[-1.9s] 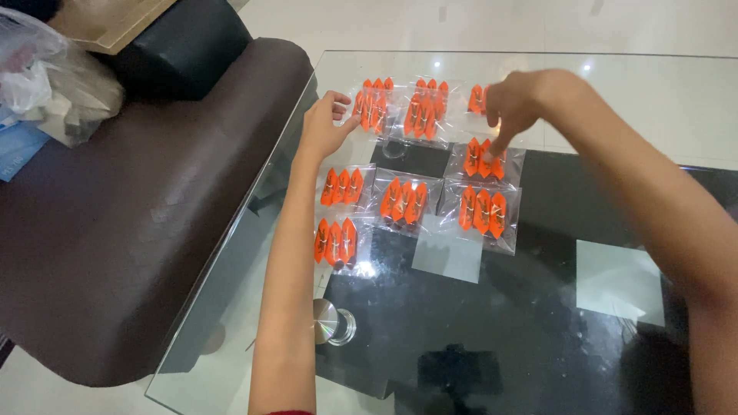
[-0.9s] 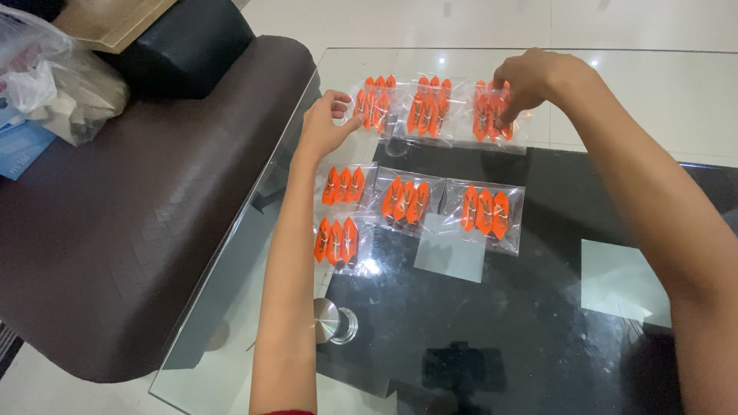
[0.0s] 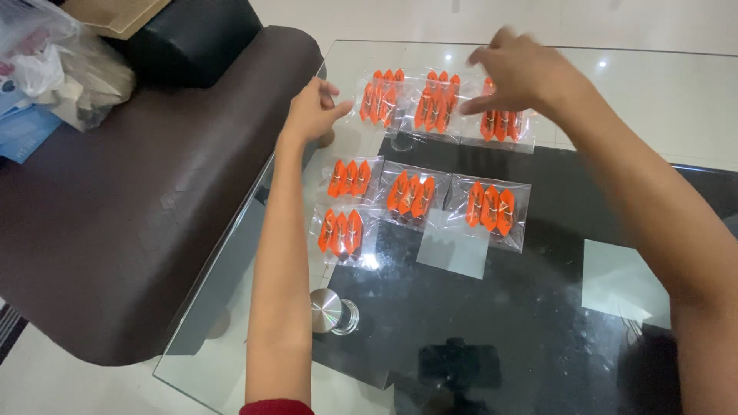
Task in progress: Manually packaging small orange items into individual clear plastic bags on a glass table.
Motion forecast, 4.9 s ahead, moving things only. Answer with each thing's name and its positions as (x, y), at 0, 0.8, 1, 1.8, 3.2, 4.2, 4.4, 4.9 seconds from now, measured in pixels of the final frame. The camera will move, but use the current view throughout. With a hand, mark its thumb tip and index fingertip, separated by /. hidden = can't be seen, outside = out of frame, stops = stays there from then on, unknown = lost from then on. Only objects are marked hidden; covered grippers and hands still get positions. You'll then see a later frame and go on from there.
clear packet of three orange clips: (349, 179) (361, 128) (363, 124) (370, 124) stops
clear packet of three orange clips: (411, 195) (427, 137) (429, 131) (428, 134) (427, 141) stops
clear packet of three orange clips: (490, 209) (490, 209) (490, 209) (490, 209) (500, 139) (504, 154) (504, 154) (497, 166)
clear packet of three orange clips: (340, 233) (340, 233) (340, 233) (340, 233) (340, 233) (366, 156) (371, 144) (368, 151)
left hand: (350, 103)/(337, 97) (342, 113)/(341, 111) (342, 108)/(345, 101) (346, 106)/(344, 92) (343, 98)/(339, 89) (342, 114)/(340, 102) (347, 146)/(345, 135) (345, 145)/(335, 138)
right hand: (461, 114)/(472, 62) (448, 125)/(453, 116) (450, 120)/(455, 110) (438, 156)/(449, 127) (498, 171)/(485, 97) (381, 174)/(388, 133) (386, 159)/(388, 111) (510, 149)/(525, 136)

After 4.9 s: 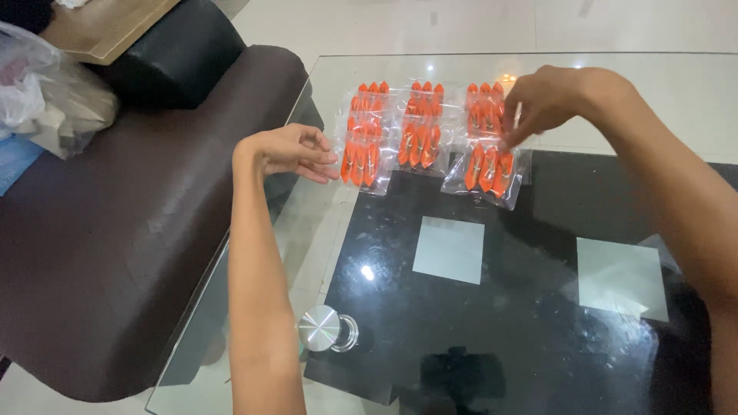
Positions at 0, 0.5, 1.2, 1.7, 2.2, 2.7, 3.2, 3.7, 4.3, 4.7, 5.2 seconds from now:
clear packet of three orange clips: (488, 171) (489, 177) (492, 154) (627, 261) stops
clear packet of three orange clips: (360, 164) (364, 164) (493, 286) stops
left hand: (336, 159)/(326, 153) (337, 158)/(328, 153) (337, 157)/(328, 153) (343, 154)/(331, 142) (373, 169)/(362, 152) (508, 292)/(505, 273) (540, 319)/(526, 313) (565, 330)/(549, 319) (591, 345)/(570, 333) (592, 350)/(570, 341) (592, 355)/(573, 345)
right hand: (499, 154)/(513, 140) (502, 164)/(519, 154) (505, 136)/(510, 123) (494, 78)/(514, 49) (694, 143)/(703, 110) outside outside outside outside outside outside

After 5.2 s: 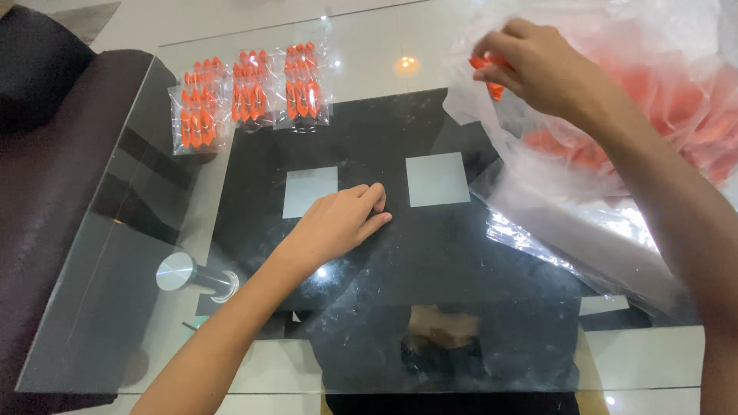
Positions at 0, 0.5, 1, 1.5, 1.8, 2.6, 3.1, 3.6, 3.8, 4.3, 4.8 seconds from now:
large plastic bag of orange clips: (623, 104) (616, 99) (617, 99) (621, 98) (622, 101) (603, 115) stops
small clear plastic bag: hidden hidden hidden hidden hidden hidden (520, 223) (412, 129) (415, 110) (372, 158) (370, 194)
orange plastic clothes clip: hidden (475, 148) (475, 148) (475, 148) (475, 148) (439, 183) stops
orange plastic clothes clip: hidden hidden hidden (477, 85) (455, 95) (392, 145) stops
orange plastic clothes clip: (489, 76) (446, 124) (436, 150) stops
left hand: (385, 216)/(371, 213) (384, 215)/(370, 213) (385, 216)/(371, 213) (385, 217)/(371, 212) (387, 216)/(373, 210) (386, 219)/(375, 213) (386, 218)/(375, 212) (356, 182)/(378, 191) (300, 133)/(364, 140) (322, 128)/(278, 86) (358, 182)/(357, 171)
right hand: (477, 75)/(480, 60) (442, 117)/(440, 106) (499, 70)/(527, 55) (491, 89)/(480, 85) (468, 112)/(441, 110) (472, 208)/(476, 204) (525, 231)/(513, 219) (472, 91)/(478, 95) (451, 83)/(465, 106) (421, 135)/(441, 143) (415, 169)/(423, 163)

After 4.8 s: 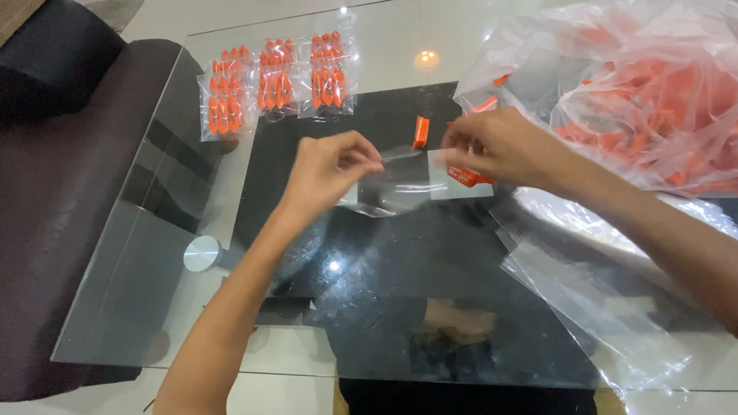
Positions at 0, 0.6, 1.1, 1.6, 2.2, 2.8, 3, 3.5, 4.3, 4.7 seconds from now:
small clear plastic bag: (392, 182) (370, 184) (371, 183) (379, 186) (382, 192) (386, 188) (388, 189) (391, 192) (391, 188) (390, 178)
orange plastic clothes clip: (464, 175) (444, 114) (443, 126) (455, 113) (428, 149) (425, 159) (424, 165) (422, 185) (425, 184) (414, 180)
left hand: (381, 169)/(380, 158) (377, 148)/(376, 143) (384, 155)/(377, 149) (376, 149)/(378, 152) (395, 168)/(392, 168) (392, 152)/(390, 152) (397, 157)/(396, 151) (405, 163)/(402, 152) (397, 154)/(393, 146) (392, 146)/(385, 146)
right hand: (438, 158)/(446, 153) (454, 118)/(438, 104) (455, 135)/(442, 114) (454, 124)/(448, 94) (439, 154)/(422, 149) (440, 132)/(443, 135) (434, 142)/(440, 132) (429, 179)/(406, 163) (432, 158)/(432, 155) (437, 137)/(440, 115)

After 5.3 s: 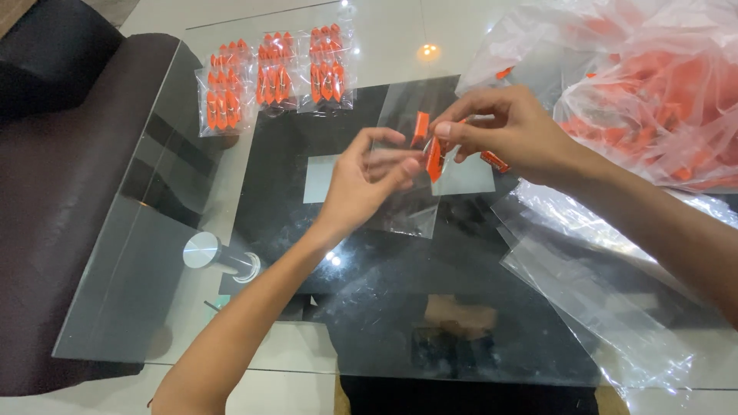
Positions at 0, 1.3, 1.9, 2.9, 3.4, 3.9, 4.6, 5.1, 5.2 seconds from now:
small clear plastic bag: (411, 161) (415, 166) (420, 161) (416, 159) (405, 157) (394, 153) (412, 154) stops
orange plastic clothes clip: (435, 159) (432, 179) (427, 183) (426, 184) (421, 179) (400, 170) (405, 191) stops
orange plastic clothes clip: (495, 161) (495, 161) (495, 161) (495, 161) (495, 161) (494, 115) (499, 62) (506, 52) (497, 68)
left hand: (419, 165)/(403, 138) (426, 185)/(420, 152) (425, 182)/(412, 143) (429, 182)/(423, 156) (421, 185)/(415, 155) (398, 171)/(396, 130) (407, 194)/(406, 144) stops
right hand: (435, 134)/(433, 129) (432, 153)/(428, 123) (434, 158)/(431, 109) (424, 155)/(423, 143) (436, 139)/(432, 103) (484, 128)/(472, 120) (502, 78)/(501, 48) (505, 42)/(506, 40) (491, 72)/(496, 54)

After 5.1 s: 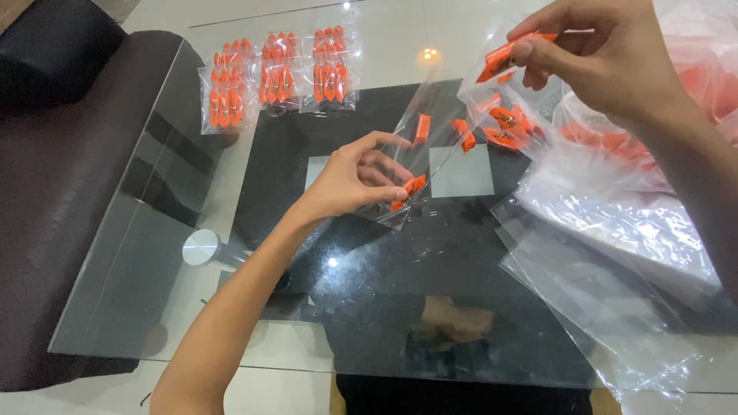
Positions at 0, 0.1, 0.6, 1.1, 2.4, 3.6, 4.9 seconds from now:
small clear plastic bag: (415, 156) (416, 156) (416, 156) (414, 159) (411, 172) (396, 146) (385, 145)
orange plastic clothes clip: (408, 191) (408, 192) (409, 193) (407, 196) (405, 213) (409, 164) (408, 171)
orange plastic clothes clip: (511, 55) (502, 70) (508, 54) (463, 100) (420, 187) (403, 137) (392, 159)
left hand: (409, 195)/(410, 148) (409, 196)/(410, 149) (409, 196)/(410, 150) (407, 195)/(410, 158) (410, 190)/(416, 152) (394, 143)/(384, 113) (385, 143)/(365, 120)
right hand: (510, 46)/(510, 43) (495, 75)/(500, 57) (502, 42)/(517, 36) (483, 91)/(469, 82) (448, 109)/(464, 169) (451, 96)/(445, 76) (412, 182)/(405, 166)

